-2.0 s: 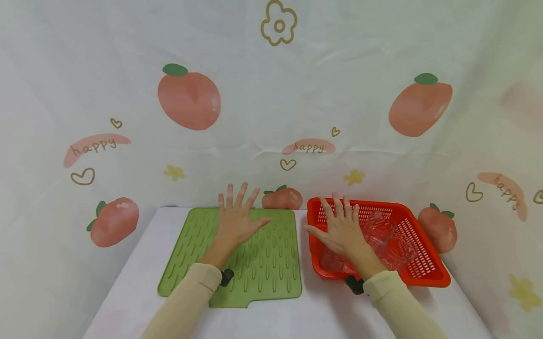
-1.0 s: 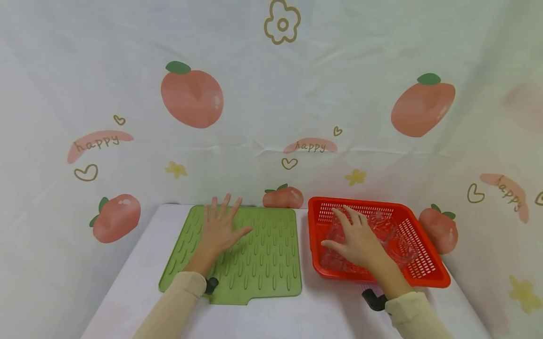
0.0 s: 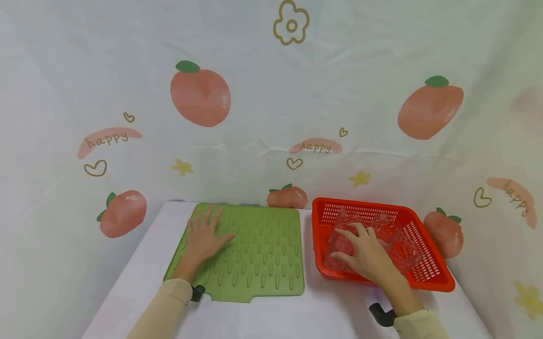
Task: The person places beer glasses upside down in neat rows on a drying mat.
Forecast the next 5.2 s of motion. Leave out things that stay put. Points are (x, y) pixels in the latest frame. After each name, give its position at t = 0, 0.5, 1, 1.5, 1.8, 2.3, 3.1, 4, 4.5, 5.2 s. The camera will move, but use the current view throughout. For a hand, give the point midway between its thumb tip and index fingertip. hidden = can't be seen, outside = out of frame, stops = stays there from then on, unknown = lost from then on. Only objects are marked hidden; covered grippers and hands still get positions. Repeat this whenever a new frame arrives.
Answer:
clear glass beer mug: (340, 250) (340, 250) (340, 251) (339, 250) (339, 249) (342, 245) (339, 221) (315, 214) (296, 218) (267, 220)
left hand: (223, 222) (208, 224) (198, 231) (197, 234) stops
right hand: (333, 245) (334, 245) (334, 245) (332, 245) (333, 245) (339, 235) (345, 215) (328, 212) (310, 218) (280, 223)

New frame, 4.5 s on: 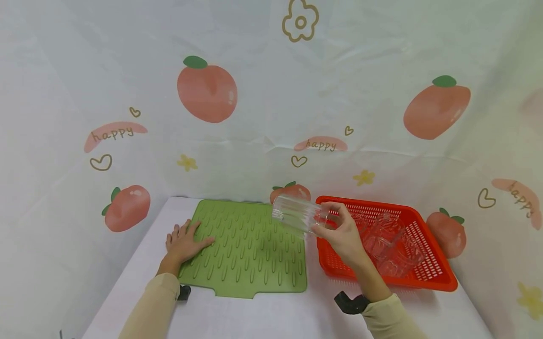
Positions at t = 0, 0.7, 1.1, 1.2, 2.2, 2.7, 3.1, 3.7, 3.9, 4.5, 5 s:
clear glass beer mug: (303, 216) (274, 218) (261, 218) (258, 218) (230, 214) (228, 214) (227, 213) (223, 215) stops
left hand: (202, 231) (201, 232) (202, 232) (202, 231) (202, 231) (201, 231) (189, 220) (196, 199) (200, 200) (204, 203) (211, 206)
right hand: (315, 216) (285, 220) (271, 220) (270, 220) (241, 214) (236, 212) (234, 210) (231, 212) (232, 214) (228, 218) (224, 224)

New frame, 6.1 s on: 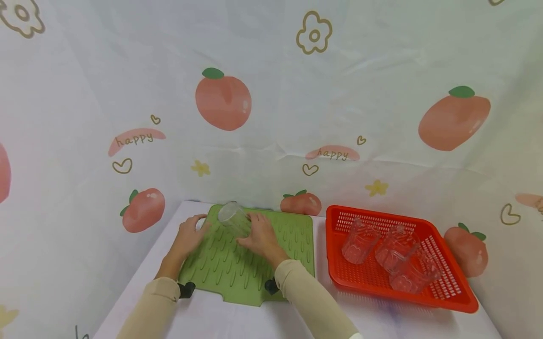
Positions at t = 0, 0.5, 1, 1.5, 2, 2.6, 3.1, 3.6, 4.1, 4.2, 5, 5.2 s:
clear glass beer mug: (235, 219) (239, 220) (237, 215) (230, 213) (229, 214) stops
left hand: (204, 220) (202, 235) stops
right hand: (239, 228) (240, 228) (234, 223) (228, 219) (226, 220) (225, 221) (229, 221) (234, 221) (242, 222) (244, 222) (254, 218) (257, 217)

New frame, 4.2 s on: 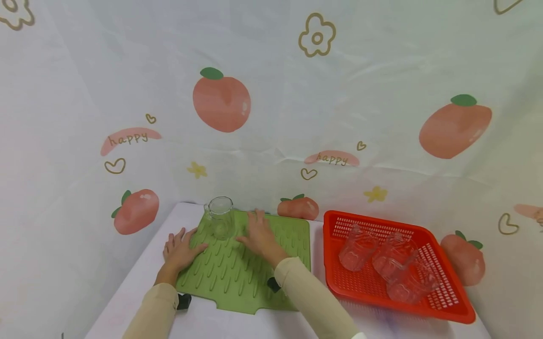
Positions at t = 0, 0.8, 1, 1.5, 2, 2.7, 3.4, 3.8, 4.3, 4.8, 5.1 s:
right hand: (240, 225) (250, 222) (253, 221) (266, 220) (287, 217) (322, 222) (343, 233) (349, 237) (350, 238) (351, 239) (354, 235)

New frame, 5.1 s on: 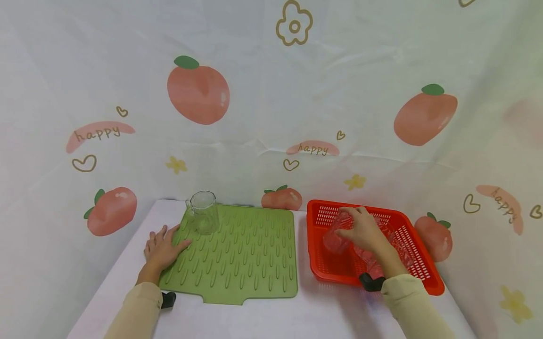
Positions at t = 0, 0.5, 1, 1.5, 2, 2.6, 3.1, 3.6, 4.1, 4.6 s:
clear glass beer mug: (341, 233) (342, 224) (342, 217) (330, 217) (320, 216) (304, 216) (290, 215) (281, 214) (270, 212) (264, 211)
right hand: (336, 222) (344, 215) (349, 209) (340, 209) (330, 210) (315, 211) (304, 211) (294, 208) (281, 206) (274, 205)

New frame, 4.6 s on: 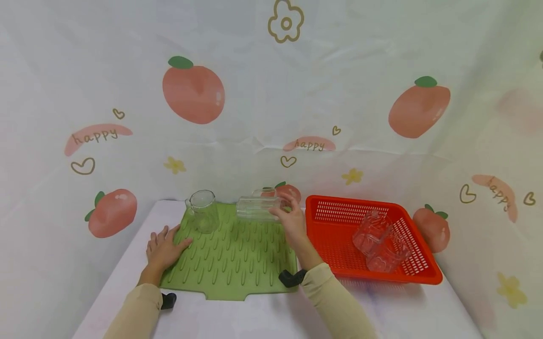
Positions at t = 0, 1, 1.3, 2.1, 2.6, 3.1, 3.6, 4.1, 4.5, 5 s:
clear glass beer mug: (261, 208) (257, 210) (257, 211) (256, 212) (255, 212) (256, 213) (255, 214) (252, 214) (252, 212) (250, 209)
left hand: (180, 234) (172, 200) (196, 194) (238, 207) (240, 212) (241, 212) (243, 212) (243, 212) (235, 207) (206, 201)
right hand: (273, 202) (270, 203) (270, 203) (271, 204) (271, 206) (259, 212) (255, 218) (254, 218) (255, 216) (254, 213)

